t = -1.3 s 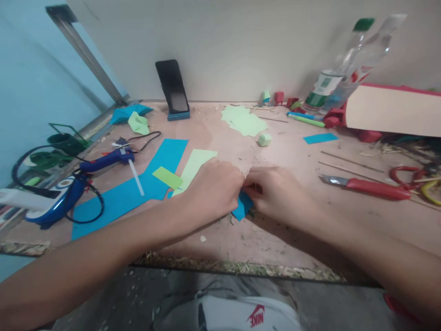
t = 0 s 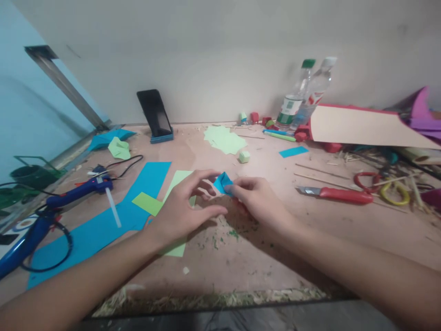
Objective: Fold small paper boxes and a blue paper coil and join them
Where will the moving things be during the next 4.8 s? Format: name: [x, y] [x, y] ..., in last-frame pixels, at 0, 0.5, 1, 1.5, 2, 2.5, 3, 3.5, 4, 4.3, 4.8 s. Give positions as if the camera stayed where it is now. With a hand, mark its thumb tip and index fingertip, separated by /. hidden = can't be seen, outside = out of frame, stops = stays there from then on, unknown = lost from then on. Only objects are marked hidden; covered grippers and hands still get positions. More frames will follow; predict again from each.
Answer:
small folded blue paper box: [223, 184] [211, 185] [216, 184] [217, 186] [220, 192] [217, 196] [220, 194] [222, 196] [217, 187] [216, 186] [214, 183]
left hand: [225, 204]/[220, 176] [223, 196]/[218, 189] [217, 191]/[205, 188] [213, 189]/[214, 193] [214, 195]/[216, 201] [216, 196]/[211, 184] [219, 198]/[217, 192] [219, 192]/[216, 195] [214, 187]/[211, 187] [212, 185]/[209, 185] [209, 183]/[207, 183]
right hand: [225, 191]/[232, 201] [221, 186]/[221, 190] [218, 187]/[225, 190] [218, 193]/[215, 182] [219, 193]/[217, 194] [216, 199]/[213, 202] [216, 192]/[218, 201] [214, 196]/[217, 203] [216, 192]/[216, 189] [218, 188]/[222, 188] [219, 188]/[217, 184]

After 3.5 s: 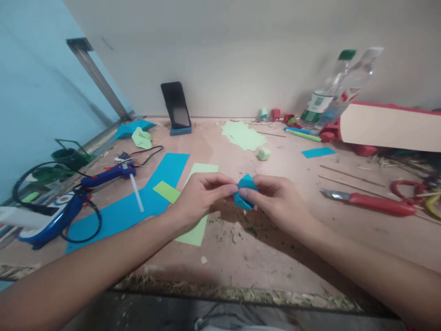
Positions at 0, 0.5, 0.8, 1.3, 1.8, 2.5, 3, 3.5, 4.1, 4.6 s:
small folded blue paper box: [245, 192] [241, 182] [240, 181] [238, 178] [238, 179] [240, 188] [241, 191] [244, 193] [241, 199] [239, 197]
left hand: [243, 187]/[238, 190] [239, 182]/[233, 182] [236, 179]/[231, 180] [234, 177]/[230, 177] [236, 178]/[231, 177] [240, 184]/[237, 184] [241, 186]/[237, 188] [242, 188]/[240, 192] [238, 208]/[235, 211] [238, 208]/[238, 212]
right hand: [238, 191]/[239, 199] [241, 187]/[239, 185] [244, 183]/[245, 184] [243, 183]/[240, 179] [244, 184]/[243, 182] [245, 186]/[244, 188] [241, 190]/[246, 188] [245, 189]/[244, 188] [245, 198]/[235, 193] [244, 199]/[236, 197]

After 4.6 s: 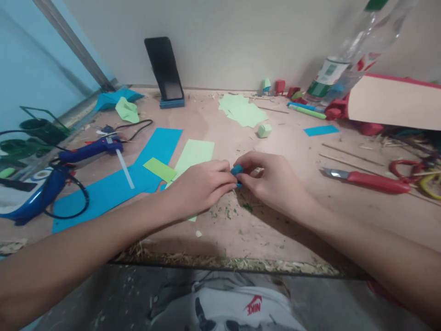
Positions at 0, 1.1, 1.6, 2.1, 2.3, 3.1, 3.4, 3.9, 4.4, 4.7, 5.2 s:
left hand: [236, 185]/[235, 190] [238, 170]/[237, 171] [237, 172]/[237, 172] [238, 172]/[237, 176] [239, 175]/[235, 183] [231, 179]/[230, 187] [234, 178]/[230, 185] [233, 179]/[233, 178] [235, 176]/[236, 173] [236, 174]/[238, 169] [234, 169]/[236, 164]
right hand: [243, 176]/[234, 174] [239, 166]/[241, 164] [240, 168]/[239, 162] [239, 168]/[234, 156] [237, 176]/[226, 161] [233, 181]/[231, 179] [236, 180]/[233, 183] [234, 182]/[236, 179] [235, 177]/[236, 174] [232, 171]/[240, 168] [236, 168]/[241, 164]

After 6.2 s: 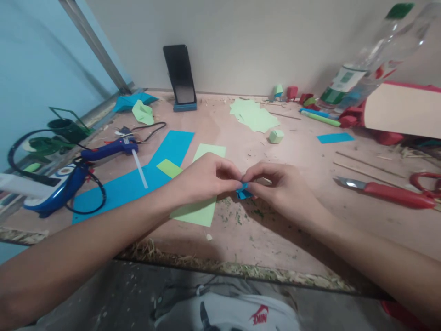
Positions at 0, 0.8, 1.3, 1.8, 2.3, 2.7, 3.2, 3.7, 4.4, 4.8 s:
small folded blue paper box: [243, 190] [244, 193] [247, 189] [246, 186] [245, 188] [247, 190] [256, 174] [259, 176] [256, 182] [256, 180]
left hand: [243, 187]/[246, 189] [241, 187]/[241, 192] [245, 189]/[244, 185] [241, 182]/[243, 185] [236, 183]/[239, 189] [242, 184]/[245, 190] [256, 181]/[253, 172] [257, 187]/[262, 171] [258, 193]/[263, 175] [253, 189]/[263, 175]
right hand: [246, 186]/[244, 186] [248, 190]/[243, 193] [247, 187]/[246, 192] [249, 187]/[242, 184] [249, 185]/[240, 186] [253, 185]/[242, 187] [256, 169]/[253, 172] [256, 173]/[258, 175] [239, 186]/[252, 197] [243, 184]/[249, 194]

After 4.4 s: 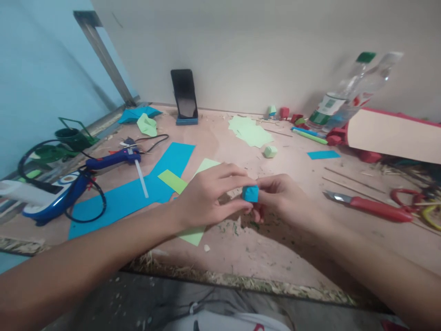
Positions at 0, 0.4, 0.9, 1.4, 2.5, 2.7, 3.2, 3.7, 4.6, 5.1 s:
small folded blue paper box: [251, 194] [251, 193] [249, 194] [248, 192] [249, 180] [246, 182] [239, 187] stops
left hand: [253, 205]/[257, 188] [248, 200]/[257, 188] [250, 203]/[255, 188] [247, 198]/[255, 189] [246, 187]/[247, 174] [243, 186]/[251, 177] [235, 181]/[242, 188] [233, 184]/[240, 192] [237, 185]/[239, 192] [235, 189]/[237, 195]
right hand: [236, 197]/[247, 208] [239, 195]/[245, 205] [239, 196]/[248, 208] [248, 196]/[249, 206] [254, 183]/[242, 173] [249, 188]/[244, 179] [239, 198]/[243, 185] [239, 197]/[237, 188] [238, 195]/[238, 188] [238, 199]/[236, 189]

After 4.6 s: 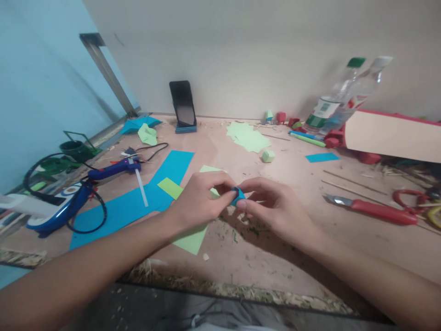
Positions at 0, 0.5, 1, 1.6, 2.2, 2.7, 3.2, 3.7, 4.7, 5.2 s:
small folded blue paper box: [238, 196] [236, 197] [237, 195] [242, 190] [239, 193] [242, 201] [242, 200] [240, 195] [246, 192] [247, 198]
left hand: [233, 191]/[236, 199] [232, 195]/[235, 201] [235, 196]/[235, 197] [238, 201]/[234, 197] [235, 200]/[230, 203] [236, 212]/[231, 215] [233, 208]/[230, 214] [231, 205]/[230, 211] [244, 195]/[245, 184] [247, 210]/[251, 193]
right hand: [235, 202]/[235, 194] [234, 205]/[233, 196] [236, 202]/[237, 194] [242, 202]/[246, 185] [239, 193]/[237, 188] [248, 204]/[248, 214] [256, 208]/[255, 215] [252, 197]/[251, 206] [246, 188]/[239, 195] [239, 195]/[239, 204]

